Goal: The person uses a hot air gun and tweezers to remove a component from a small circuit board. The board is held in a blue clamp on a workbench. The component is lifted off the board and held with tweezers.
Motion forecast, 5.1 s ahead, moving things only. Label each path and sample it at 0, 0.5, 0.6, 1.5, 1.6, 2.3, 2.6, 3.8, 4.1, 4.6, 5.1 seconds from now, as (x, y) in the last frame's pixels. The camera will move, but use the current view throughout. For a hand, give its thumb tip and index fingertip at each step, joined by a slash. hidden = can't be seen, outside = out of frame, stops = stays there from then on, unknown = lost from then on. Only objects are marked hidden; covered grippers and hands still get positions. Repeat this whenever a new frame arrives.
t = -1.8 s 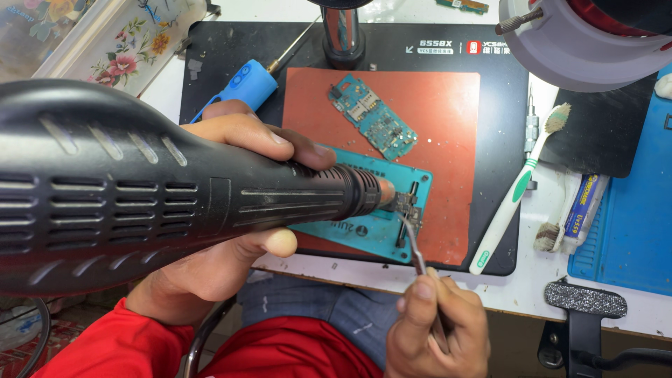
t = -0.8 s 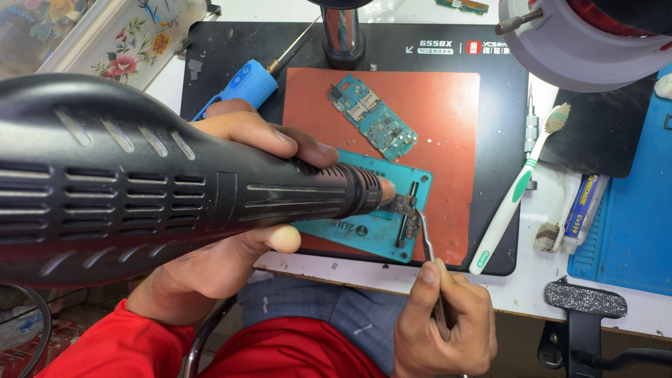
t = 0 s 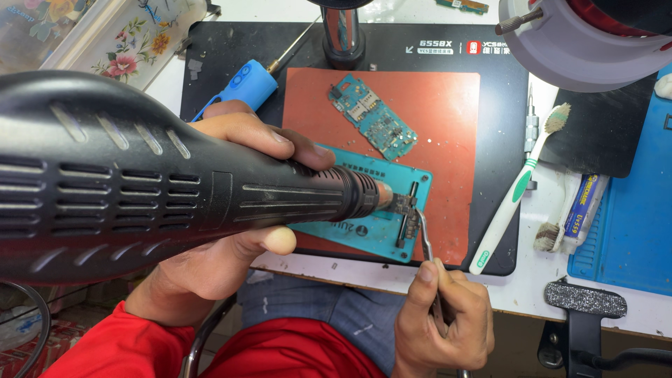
black hot air gun: (186, 191) (192, 203) (196, 209) (208, 253) (210, 250) (199, 244) (178, 237) (160, 223) (155, 220) (151, 239) (156, 255)
curved metal tweezers: (430, 268) (430, 267) (430, 266) (422, 267) (415, 267) (397, 269) (387, 269) (390, 260) (394, 259) (387, 256) (388, 257)
teal clamp holding a small circuit board: (362, 205) (362, 205) (362, 205) (362, 205) (362, 205) (362, 205) (362, 205) (362, 205) (362, 205) (362, 205) (360, 191)
left hand: (302, 245)/(285, 147) (318, 255)/(296, 164) (319, 256)/(295, 170) (330, 297)/(319, 201) (317, 303)/(320, 196) (300, 312)/(311, 182) (284, 300)/(278, 182) (229, 295)/(223, 156) (221, 287)/(216, 160) (182, 320)/(205, 172) (231, 320)/(215, 195)
right hand: (431, 260)/(439, 271) (430, 259)/(438, 270) (431, 259)/(439, 270) (417, 268)/(429, 277) (407, 265)/(421, 273) (378, 262)/(405, 266) (380, 268)/(395, 271) (381, 261)/(399, 261) (387, 258)/(402, 266) (375, 261)/(397, 267) (375, 266)/(400, 271)

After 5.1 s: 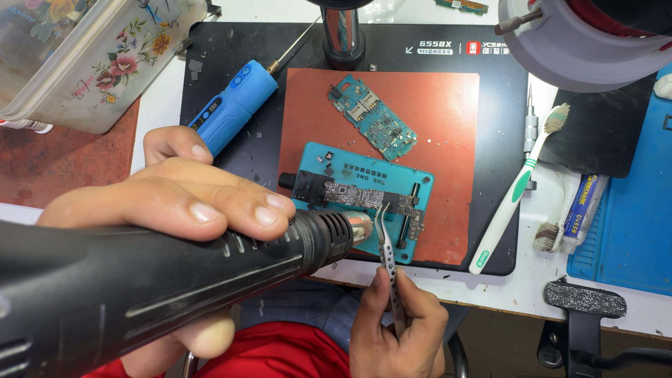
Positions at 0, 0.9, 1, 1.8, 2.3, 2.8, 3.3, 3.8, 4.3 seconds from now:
black hot air gun: (147, 286) (161, 297) (158, 296) (146, 293) (171, 296) (166, 294) (144, 275) (152, 285) (186, 280)
curved metal tweezers: (391, 266) (409, 273) (405, 271) (426, 286) (450, 302) (453, 300) (465, 271) (469, 272) (456, 257)
left hand: (225, 351)/(209, 218) (257, 352)/(222, 235) (254, 357)/(218, 236) (216, 338)/(185, 217) (183, 323)/(135, 264) (185, 296)/(154, 270) (162, 329)/(122, 247) (210, 337)/(181, 222) (281, 317)/(251, 208)
right hand: (378, 275)/(403, 280) (402, 280)/(418, 285) (398, 277)/(413, 283) (434, 309)/(441, 303) (460, 325)/(456, 297) (451, 310)/(470, 292) (449, 281)/(477, 265) (451, 270)/(474, 255) (448, 266)/(470, 249)

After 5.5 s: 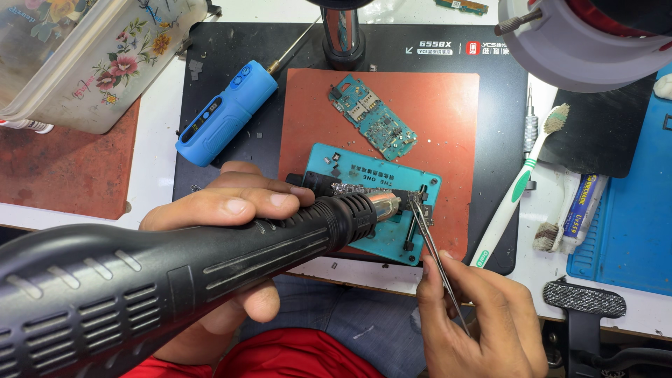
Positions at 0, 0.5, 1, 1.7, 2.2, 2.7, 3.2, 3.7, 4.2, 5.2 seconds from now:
black hot air gun: (176, 278) (164, 271) (144, 264) (152, 266) (181, 272) (181, 262) (178, 257) (190, 264) (193, 272) (190, 264)
curved metal tweezers: (440, 268) (436, 275) (455, 282) (460, 287) (448, 279) (438, 276) (436, 276) (435, 278) (438, 280) (444, 276)
left hand: (265, 317)/(238, 206) (224, 310)/(220, 192) (218, 311)/(194, 189) (216, 318)/(212, 192) (278, 307)/(258, 198) (283, 293)/(259, 190) (277, 292)/(256, 184) (296, 289)/(276, 196) (302, 294)/(282, 198) (296, 293)/(283, 196)
right hand: (423, 268)/(446, 254) (419, 274)/(444, 265) (441, 280)/(460, 275) (450, 292)/(469, 291) (432, 277)/(453, 270) (422, 276)/(446, 267) (421, 276)/(444, 267) (414, 279)/(437, 271) (419, 281)/(445, 271) (428, 271)/(448, 268)

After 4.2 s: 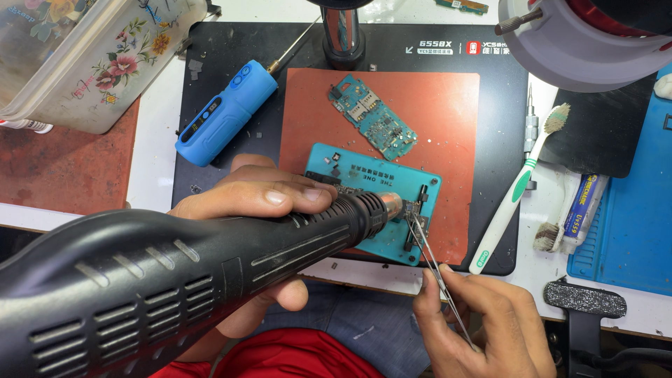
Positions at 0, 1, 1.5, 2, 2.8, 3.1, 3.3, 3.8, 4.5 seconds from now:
black hot air gun: (197, 273) (194, 265) (193, 258) (189, 248) (192, 247) (191, 245) (191, 242) (190, 242) (198, 244)
left hand: (307, 295)/(286, 198) (300, 294)/(287, 196) (303, 296)/(282, 193) (296, 285)/(275, 183) (295, 284)/(277, 182) (301, 289)/(276, 185) (300, 288)/(275, 183) (299, 287)/(274, 183) (307, 295)/(287, 186)
right hand: (420, 281)/(447, 272) (429, 271)/(450, 268) (426, 274)/(450, 271) (427, 276)/(447, 273) (429, 272)/(456, 270) (421, 275)/(446, 266) (421, 277)/(447, 271) (418, 281)/(446, 270) (427, 277)/(451, 262)

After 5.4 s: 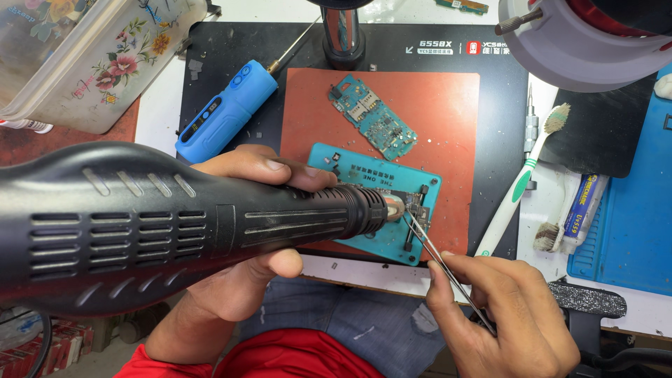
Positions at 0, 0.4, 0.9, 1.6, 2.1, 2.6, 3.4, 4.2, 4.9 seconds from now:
curved metal tweezers: (448, 272) (450, 265) (449, 267) (450, 260) (449, 261) (452, 254) (457, 253) (457, 246) (462, 230)
left hand: (293, 262)/(279, 165) (295, 256)/(277, 162) (296, 261)/(281, 165) (298, 258)/(280, 162) (299, 259)/(282, 163) (305, 259)/(284, 160) (307, 254)/(282, 158) (311, 253)/(284, 167) (304, 248)/(282, 163)
right hand: (431, 270)/(453, 254) (436, 265)/(456, 247) (437, 266)/(455, 252) (443, 264)/(460, 244) (438, 266)/(461, 249) (445, 261)/(465, 242) (450, 261)/(470, 244) (448, 248)/(470, 231) (461, 240)/(478, 228)

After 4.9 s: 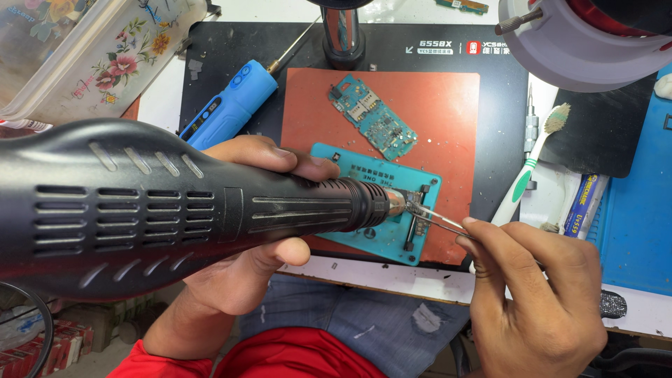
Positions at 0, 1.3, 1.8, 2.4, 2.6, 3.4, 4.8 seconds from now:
left hand: (305, 245)/(283, 161) (304, 240)/(281, 158) (304, 240)/(279, 152) (305, 238)/(282, 150) (304, 240)/(281, 152) (298, 243)/(275, 150) (304, 239)/(277, 143)
right hand: (461, 239)/(477, 226) (471, 233)/(484, 216) (473, 236)/(481, 215) (470, 234)/(487, 215) (467, 233)/(483, 218) (469, 234)/(486, 228) (473, 229)/(490, 222)

